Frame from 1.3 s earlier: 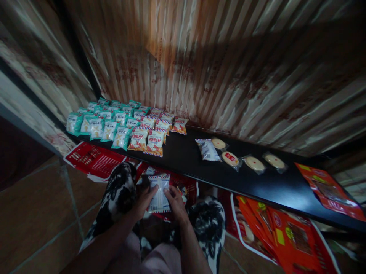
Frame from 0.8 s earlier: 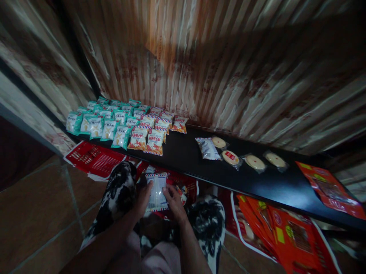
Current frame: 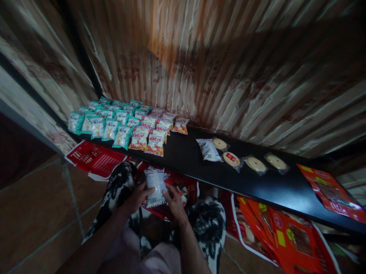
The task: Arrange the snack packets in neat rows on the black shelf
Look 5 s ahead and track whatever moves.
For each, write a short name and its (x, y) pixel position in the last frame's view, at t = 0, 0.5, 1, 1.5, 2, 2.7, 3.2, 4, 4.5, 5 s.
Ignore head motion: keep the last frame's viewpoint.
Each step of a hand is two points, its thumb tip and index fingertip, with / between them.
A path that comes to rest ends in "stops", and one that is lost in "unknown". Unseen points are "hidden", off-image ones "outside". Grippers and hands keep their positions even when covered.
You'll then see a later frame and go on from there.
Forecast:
white and orange snack packet: (156, 187) (156, 188) (161, 188) (165, 186) (166, 187) (161, 185) (163, 185) (161, 181) (170, 176) (175, 165)
left hand: (155, 189)/(156, 182) (159, 191)/(156, 183) (161, 190)/(157, 180) (159, 190)/(159, 181) (160, 190)/(158, 184) (159, 189)/(158, 184) (158, 186)/(157, 181) (158, 176)/(160, 176) (167, 169)/(168, 168) (172, 157)/(173, 160)
right hand: (163, 191)/(163, 185) (164, 191)/(166, 190) (166, 190)/(163, 188) (163, 192)/(163, 184) (168, 195)/(166, 182) (165, 193)/(163, 183) (165, 191)/(163, 184) (163, 187)/(163, 180) (172, 181)/(170, 177) (177, 170)/(175, 167)

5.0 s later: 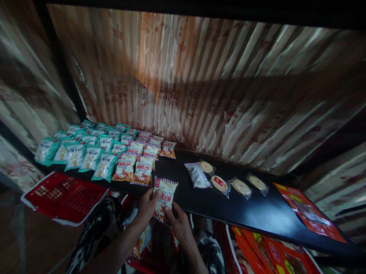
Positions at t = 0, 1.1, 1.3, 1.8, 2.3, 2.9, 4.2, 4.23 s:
white and orange snack packet: (164, 199) (170, 174) (169, 174) (169, 171) (170, 162) (169, 157) (168, 154) (168, 154)
left hand: (161, 190)/(161, 192) (164, 188)/(162, 176) (164, 188)/(162, 176) (163, 184)/(163, 173) (165, 177)/(163, 165) (166, 171)/(164, 159) (165, 168)/(164, 157) (165, 168)/(164, 157)
right hand: (166, 206)/(163, 201) (173, 178)/(171, 181) (173, 178)/(171, 181) (171, 177)/(171, 174) (172, 170)/(172, 168) (172, 163)/(172, 160) (171, 156)/(174, 155) (171, 156)/(175, 155)

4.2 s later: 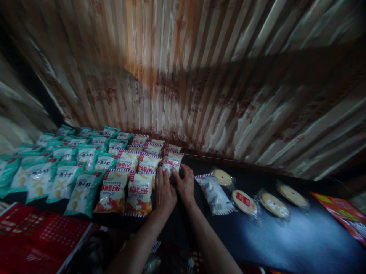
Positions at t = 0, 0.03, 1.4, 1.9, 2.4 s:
left hand: (168, 185)/(166, 170) (168, 186)/(166, 170) (168, 183)/(166, 168) (170, 183)/(167, 169) (175, 190)/(175, 177)
right hand: (175, 169)/(179, 165) (175, 169)/(180, 164) (172, 164)/(176, 158) (171, 166)/(179, 160) (178, 178)/(182, 171)

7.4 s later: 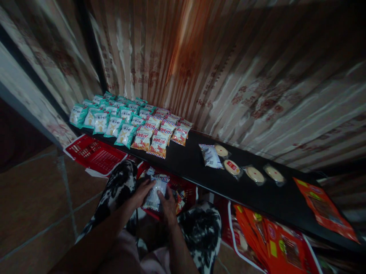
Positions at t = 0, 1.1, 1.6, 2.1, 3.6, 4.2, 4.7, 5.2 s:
white and orange snack packet: (156, 193) (154, 189) (155, 190) (155, 189) (162, 187) (164, 188) (162, 190) (159, 191)

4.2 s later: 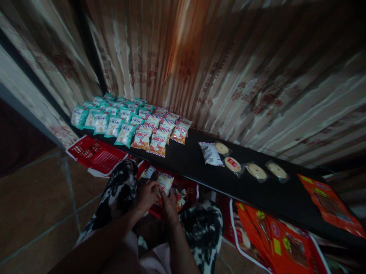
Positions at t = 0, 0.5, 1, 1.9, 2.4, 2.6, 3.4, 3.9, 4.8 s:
white and orange snack packet: (164, 186) (162, 189) (159, 189) (155, 188) (160, 186) (160, 185) (166, 178) (174, 165) (182, 151)
right hand: (162, 190)/(164, 184) (163, 191)/(163, 184) (162, 190)/(162, 183) (154, 198)/(156, 185) (158, 196)/(161, 183) (158, 196)/(161, 183) (164, 189)/(167, 180) (175, 176)/(178, 167) (183, 160)/(184, 156)

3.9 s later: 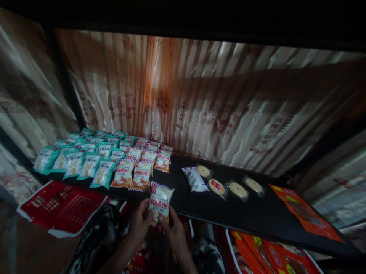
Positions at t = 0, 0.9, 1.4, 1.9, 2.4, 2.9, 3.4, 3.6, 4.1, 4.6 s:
white and orange snack packet: (159, 202) (166, 183) (166, 178) (167, 173) (166, 169) (164, 167) stops
left hand: (155, 209)/(152, 201) (159, 191)/(158, 184) (160, 191)/(160, 182) (162, 188)/(161, 180) (162, 185)/(161, 176) stops
right hand: (161, 217)/(164, 203) (168, 193)/(169, 187) (168, 187)/(169, 183) (168, 181)/(170, 178) (168, 177)/(169, 174) (166, 175)/(168, 171) (165, 175)/(169, 169) (165, 174)/(170, 168) (165, 176)/(170, 169) (166, 177)/(169, 171)

